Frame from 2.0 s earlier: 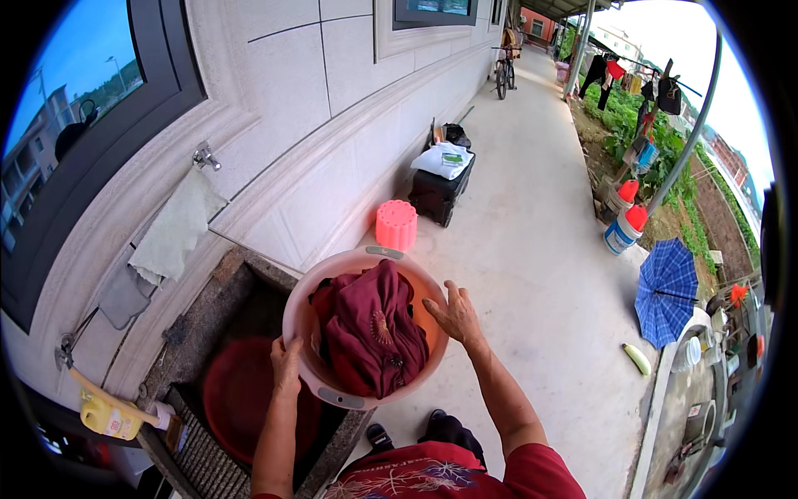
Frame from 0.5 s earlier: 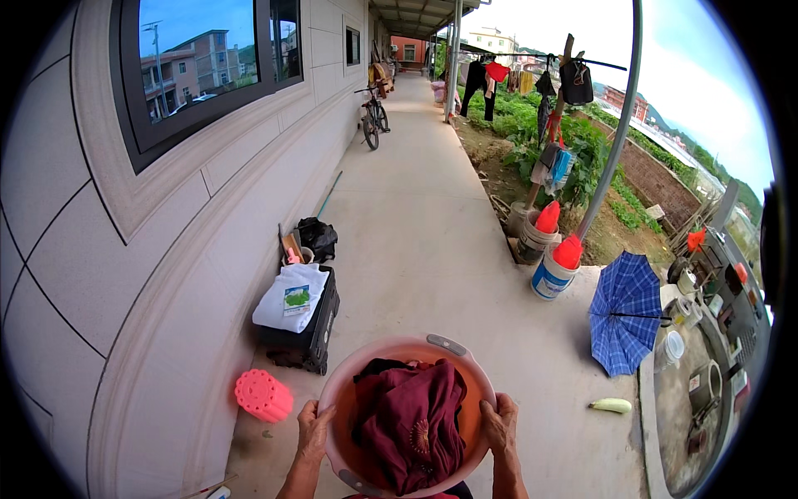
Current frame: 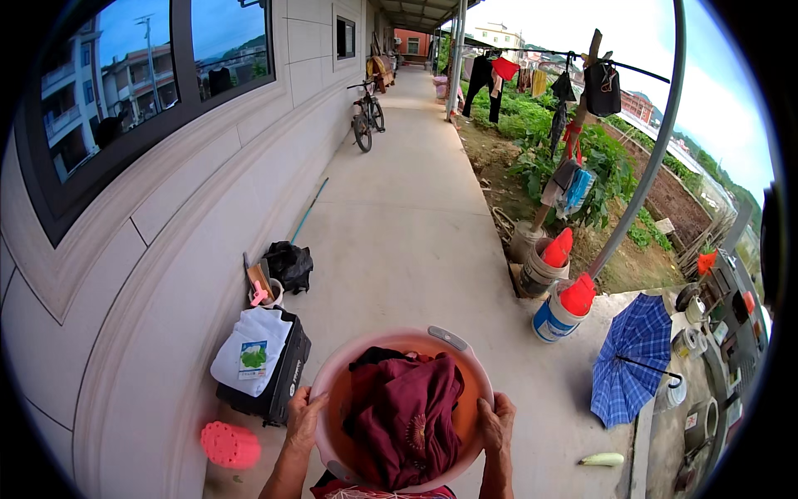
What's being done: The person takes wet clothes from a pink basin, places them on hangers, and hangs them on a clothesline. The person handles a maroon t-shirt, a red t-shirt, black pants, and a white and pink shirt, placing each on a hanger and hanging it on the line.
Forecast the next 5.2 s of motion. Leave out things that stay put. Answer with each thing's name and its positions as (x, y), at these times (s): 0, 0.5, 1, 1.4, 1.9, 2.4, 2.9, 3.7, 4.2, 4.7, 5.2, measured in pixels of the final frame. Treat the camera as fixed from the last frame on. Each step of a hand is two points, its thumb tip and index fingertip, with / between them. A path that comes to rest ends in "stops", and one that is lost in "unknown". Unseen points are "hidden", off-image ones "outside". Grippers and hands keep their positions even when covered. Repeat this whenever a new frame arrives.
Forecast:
pink plastic basin: (401, 410) (433, 233) (439, 159) (438, 132) (437, 111) (430, 100) (431, 93) (425, 83) (423, 78) stops
maroon t-shirt: (408, 415) (437, 269) (438, 187) (439, 156) (437, 130) (430, 117) (434, 107) (427, 95) (423, 89) (425, 85) (421, 82)
left hand: (327, 394)/(324, 392) (381, 247)/(377, 248) (393, 177)/(392, 180) (403, 147)/(404, 149) (408, 124)/(409, 127) (406, 111)/(407, 113) (412, 104)/(413, 106) (410, 92)/(410, 93) (408, 86)/(408, 87) stops
right hand: (481, 400)/(481, 398) (492, 266)/(493, 268) (473, 183)/(474, 186) (469, 155)/(470, 158) (461, 129)/(462, 131) (450, 117)/(451, 120) (450, 106)/(451, 108) (440, 94)/(440, 96) (435, 88)/(435, 90) (437, 85)/(437, 86) (431, 82)/(431, 83)

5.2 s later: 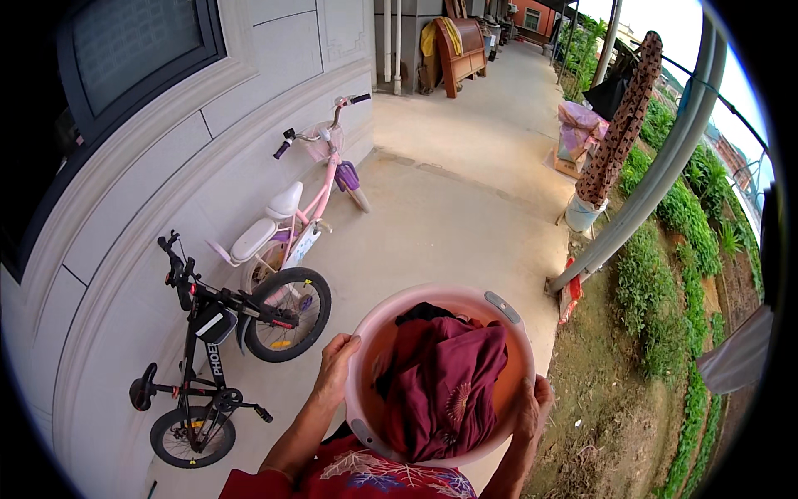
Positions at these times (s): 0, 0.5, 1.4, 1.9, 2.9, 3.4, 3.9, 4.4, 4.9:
pink plastic basin: (440, 374) (434, 265) (342, 188) (267, 213) (253, 227) (248, 220) stops
maroon t-shirt: (449, 383) (448, 277) (354, 193) (276, 214) (258, 227) (246, 216) (230, 183) (294, 207) (465, 252)
left hand: (357, 339)/(362, 344) (368, 245)/(373, 253) (289, 213)/(295, 218) (249, 261)/(255, 265) (250, 268)/(253, 275) (259, 254)/(258, 266) (240, 179)/(226, 202) (312, 233)/(296, 236) (490, 261)/(485, 271)
right hand: (527, 379)/(524, 376) (516, 270)/(512, 276) (391, 158)/(393, 167) (281, 175)/(283, 180) (251, 196)/(253, 197) (250, 211)/(244, 208) (237, 174)/(228, 174) (287, 188)/(273, 191) (445, 222)/(418, 250)

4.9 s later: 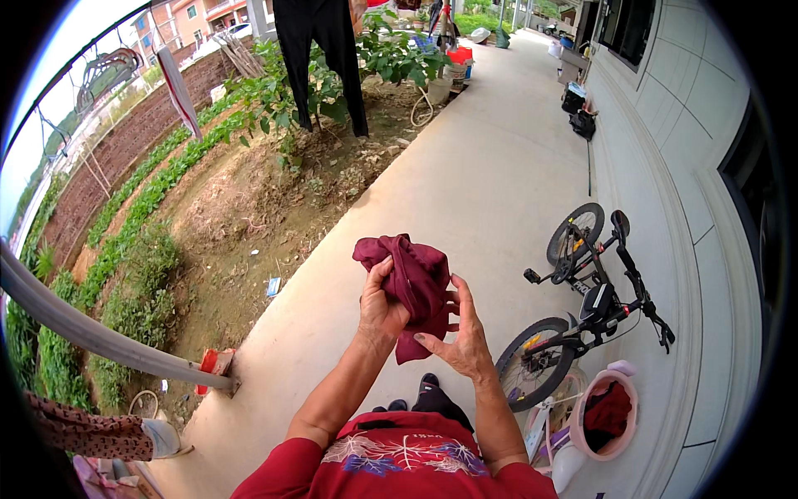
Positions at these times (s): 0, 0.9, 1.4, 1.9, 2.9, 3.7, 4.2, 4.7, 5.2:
maroon t-shirt: (409, 284) (285, 210) (256, 199) (212, 224) (198, 220) (237, 283) (229, 287) (223, 290) (200, 267)
left hand: (387, 260)/(396, 251) (283, 230)/(268, 222) (251, 240)/(253, 228) (149, 202)/(148, 203) (149, 201)/(145, 201) (192, 271)/(192, 272) (179, 288)/(180, 290) (188, 292)/(182, 296) (161, 287)/(161, 293)
right hand: (424, 332)/(465, 277) (272, 162)/(267, 156) (251, 141)/(252, 134) (268, 174)/(278, 166) (253, 177)/(250, 174) (265, 243)/(267, 240) (246, 263)/(244, 258) (233, 238)/(235, 239) (211, 221)/(210, 221)

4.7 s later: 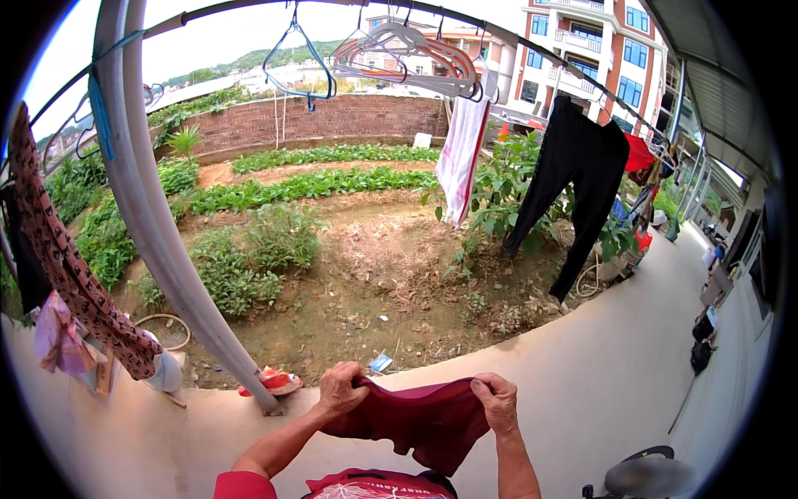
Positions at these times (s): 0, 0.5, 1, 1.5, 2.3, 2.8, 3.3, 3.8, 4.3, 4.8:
maroon t-shirt: (415, 418) (401, 373) (367, 334) (322, 347) (288, 363) (275, 356) (287, 354) (280, 349) (289, 343) (292, 346)
purple wire hanger: hidden (375, 58) (375, 58) (375, 58) (375, 58) (337, 47) (330, 62) (301, 68) stops
left hand: (361, 377)/(351, 375) (329, 343)/(323, 346) (302, 316)/(303, 311) (310, 322)/(313, 322) (288, 333)/(295, 338) (287, 327)/(295, 331) (285, 328)/(294, 328) (289, 324)/(295, 325) (293, 321)/(300, 322) (294, 323)/(303, 324)
right hand: (471, 388)/(470, 387) (452, 345)/(449, 343) (427, 305)/(425, 307) (399, 225)/(399, 209) (340, 65)/(336, 70) (355, 46)/(355, 53) (364, 65)/(368, 68) (370, 41)/(387, 30) (312, 56)/(338, 51) (307, 48)/(317, 56)

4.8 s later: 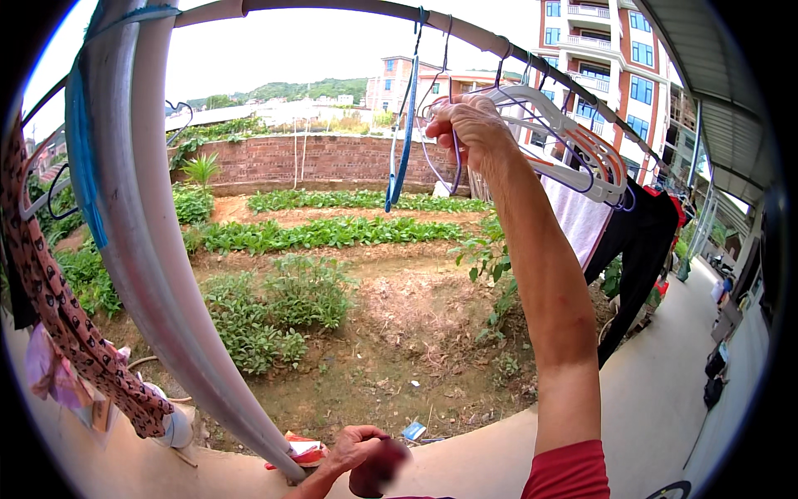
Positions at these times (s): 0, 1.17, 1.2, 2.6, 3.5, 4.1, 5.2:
maroon t-shirt: (378, 467) (371, 420) (370, 420) (464, 434) (440, 397) (447, 415) (393, 401)
purple wire hanger: (441, 131) (445, 378) (440, 388) (510, 384) (439, 345) (464, 372) (344, 335)
left hand: (378, 442)/(387, 441) (384, 390)/(395, 389) (383, 388)/(395, 386) (426, 387)/(433, 377) (352, 341)/(353, 330) (366, 372)/(367, 364) (303, 395)/(272, 370)
right hand: (437, 100)/(438, 113) (499, 399)/(494, 388) (488, 403)/(483, 394) (509, 386)/(505, 382) (577, 389)/(580, 378) (536, 373)/(538, 368) (432, 352)/(420, 334)

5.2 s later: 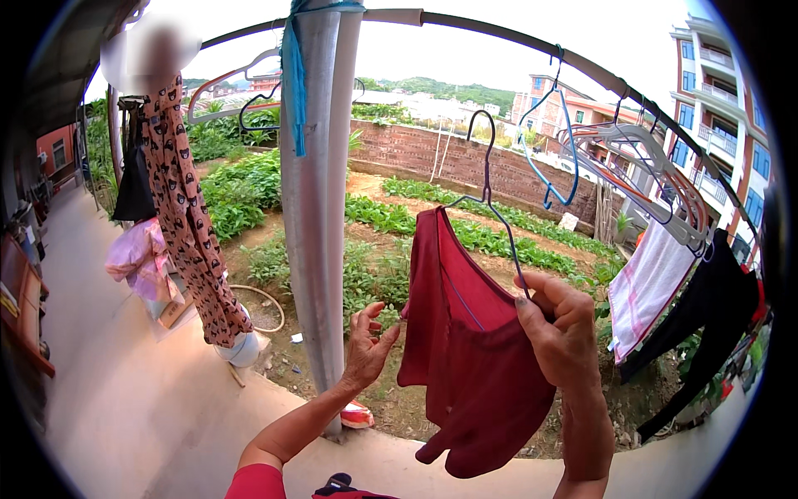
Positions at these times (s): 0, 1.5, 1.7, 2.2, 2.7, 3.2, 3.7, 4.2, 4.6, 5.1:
maroon t-shirt: (474, 362) (411, 200) stops
purple wire hanger: (481, 243) (487, 117) hidden hidden hidden hidden hidden hidden hidden hidden
left hand: (404, 330)/(387, 303) (412, 380)/(411, 366) (456, 472)/(459, 467) unknown
right hand: (527, 299)/(523, 284) (534, 314)/(536, 324) outside unknown

